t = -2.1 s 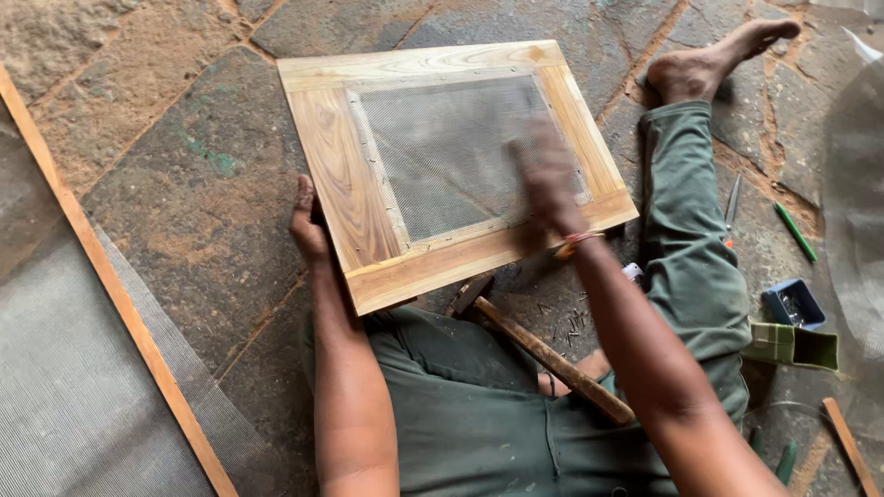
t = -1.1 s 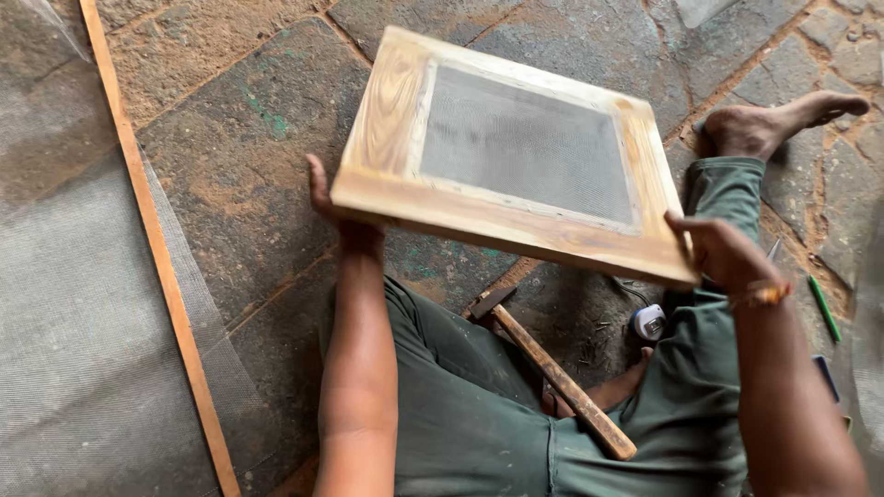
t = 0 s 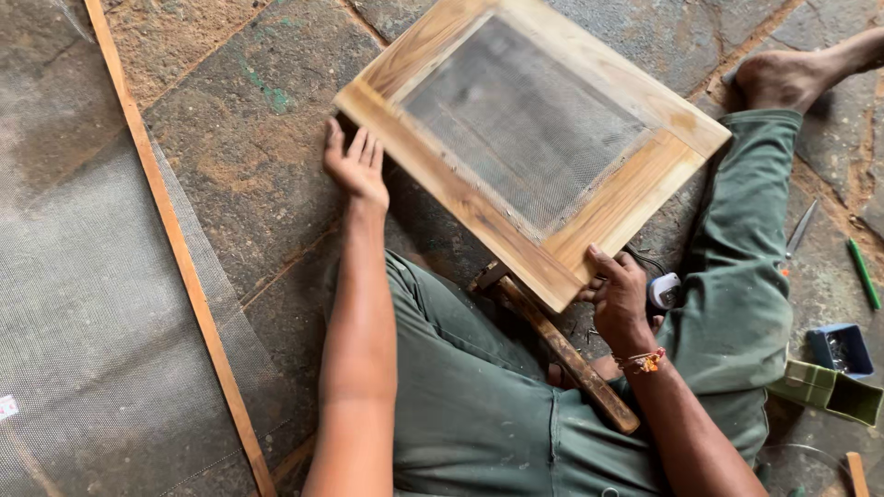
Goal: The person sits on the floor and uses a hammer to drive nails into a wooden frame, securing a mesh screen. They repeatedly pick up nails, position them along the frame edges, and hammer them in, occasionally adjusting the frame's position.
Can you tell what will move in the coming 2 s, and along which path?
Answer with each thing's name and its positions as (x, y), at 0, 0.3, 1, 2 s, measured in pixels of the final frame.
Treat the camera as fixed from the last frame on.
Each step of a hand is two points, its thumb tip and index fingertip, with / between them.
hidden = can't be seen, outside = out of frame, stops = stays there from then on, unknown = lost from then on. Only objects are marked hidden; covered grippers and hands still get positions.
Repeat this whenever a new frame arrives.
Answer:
wooden frame with mesh screen: (525, 127) (517, 124) (472, 97) (432, 111)
hammer with wooden handle: (555, 345) (555, 345) (544, 325) (430, 141)
left hand: (327, 125)/(336, 122) (393, 156)/(375, 164) (360, 142)/(356, 154) (357, 143)/(352, 156)
right hand: (598, 249)/(595, 253) (571, 261)/(567, 258) (526, 318)/(538, 295) (443, 176)/(433, 138)

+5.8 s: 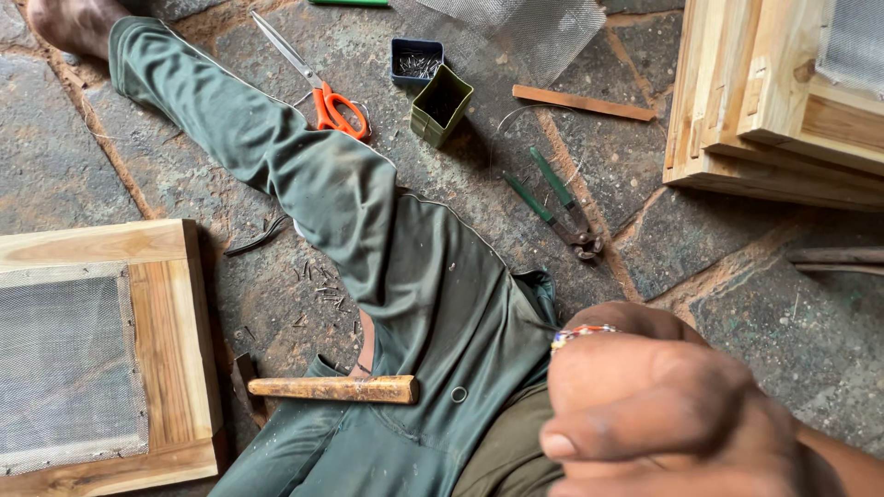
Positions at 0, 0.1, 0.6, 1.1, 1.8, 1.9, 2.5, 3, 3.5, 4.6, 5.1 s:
wooden frame with mesh screen: (83, 359) (83, 359) (83, 359) (83, 359) (83, 359) (83, 359) (83, 359) (47, 412) (13, 444) (17, 393) (14, 382)
left hand: outside/(87, 475) outside/(86, 480) outside/(95, 477) outside outside outside (105, 431)/(50, 427) (160, 388)/(80, 404) (174, 370)/(154, 365) (97, 496)/(102, 495) outside
right hand: (596, 475)/(589, 457) (555, 489)/(556, 461) (194, 290)/(186, 275) (260, 267)/(259, 264) (292, 281)/(290, 283) (294, 283)/(292, 285) (298, 288)/(308, 272) (297, 288)/(306, 274) (273, 299)/(281, 291) (192, 266)/(143, 212) (222, 275)/(209, 249)

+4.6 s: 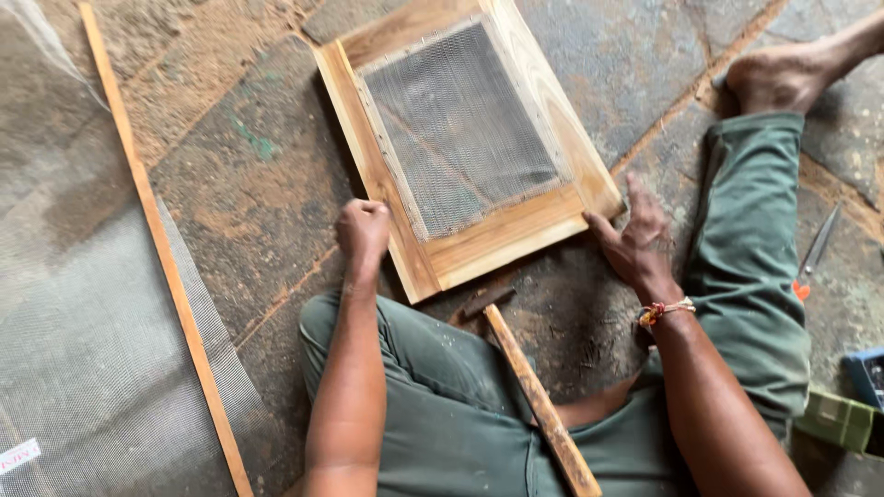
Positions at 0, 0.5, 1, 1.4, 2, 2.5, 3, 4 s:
wooden frame with mesh screen: (463, 135) (472, 132) (482, 132) (474, 146) (469, 153) (468, 169) stops
hammer with wooden handle: (533, 387) (533, 387) (533, 387) (533, 387) (533, 387) (520, 381) (577, 259) (533, 161)
left hand: (377, 200)/(375, 202) (383, 194)/(379, 194) (456, 197)/(456, 188) (479, 214)/(477, 213) (474, 215)/(474, 216) (477, 211)/(471, 214) (474, 208)/(467, 214) (467, 213)/(461, 219)
right hand: (587, 214)/(632, 170) (585, 238)/(602, 220) (581, 244)/(594, 240) (576, 248)/(592, 243) (572, 246)/(589, 240) (486, 367)/(502, 330) (595, 284)/(581, 233) (544, 169)/(519, 156)

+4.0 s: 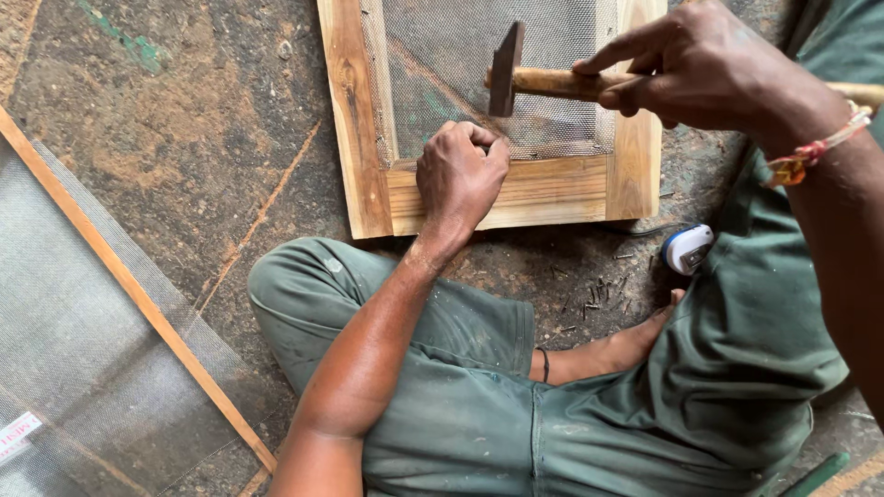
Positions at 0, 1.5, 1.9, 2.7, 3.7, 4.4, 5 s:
hammer with wooden handle: (608, 86) (644, 183) (642, 183) (641, 187) (633, 190) (634, 192) (577, 185)
small metal nail: (508, 146) (519, 161) (518, 157) (518, 161) (517, 158) (515, 156) (506, 154)
left hand: (496, 147)/(488, 153) (507, 148)/(499, 152) (511, 153)/(503, 153) (506, 155)/(499, 156) (513, 161)/(510, 141) (511, 158)/(503, 156) (498, 157)/(493, 158)
right hand: (614, 96)/(580, 73) (643, 213)/(642, 174) (643, 211)/(641, 172) (638, 213)/(640, 174) (634, 216)/(638, 177) (631, 213)/(637, 172) (603, 203)/(582, 172)

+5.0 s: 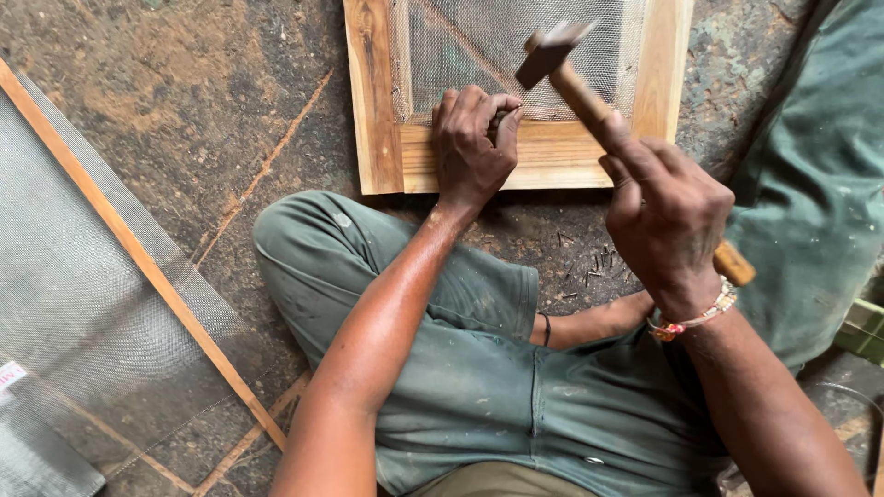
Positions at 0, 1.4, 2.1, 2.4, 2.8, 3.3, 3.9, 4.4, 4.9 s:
wooden frame with mesh screen: (517, 66) (507, 65) (503, 59) (503, 60) (504, 56) (498, 60) (495, 26) (530, 48) (530, 48)
hammer with wooden handle: (608, 127) (615, 116) (585, 148) (603, 135) (604, 110) (600, 142) (577, 178) (583, 281) (596, 296)
left hand: (514, 112)/(509, 113) (379, 60)/(335, 50) (378, 52)/(332, 44) (380, 53)/(337, 45) (381, 54)/(340, 45) (378, 55)/(339, 47) (368, 44)/(333, 45) (335, 39)/(314, 57) (349, 36)/(317, 46)
right hand: (623, 162)/(605, 126) (620, 151)/(609, 135) (594, 157)/(594, 130) (605, 145)/(607, 115) (615, 150)/(601, 130) (599, 154)/(589, 140) (588, 202)/(581, 175) (581, 270)/(581, 244) (674, 209)/(675, 197)

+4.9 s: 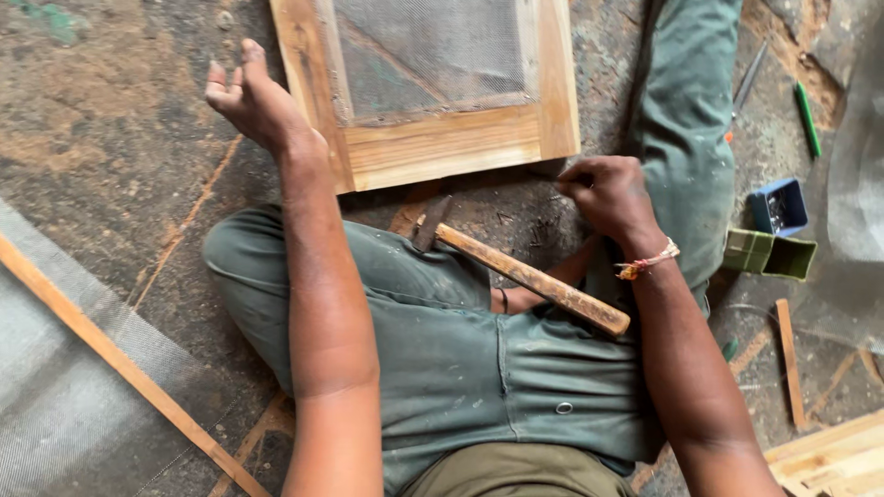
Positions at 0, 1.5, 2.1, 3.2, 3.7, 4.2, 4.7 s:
small metal nail: hidden hidden hidden hidden (563, 161) (564, 172) (562, 180)
left hand: (248, 52)/(216, 65) (301, 46)/(257, 52) (281, 36)/(250, 41) (465, 184)/(464, 178) (500, 186)/(495, 184) (555, 183)/(553, 165) (549, 185)/(549, 178)
right hand: (565, 185)/(565, 176) (562, 136)/(569, 133) (570, 163)/(566, 167) (559, 175)/(558, 179) (567, 160)/(573, 157) (598, 171)/(589, 164) (586, 178)/(578, 169)

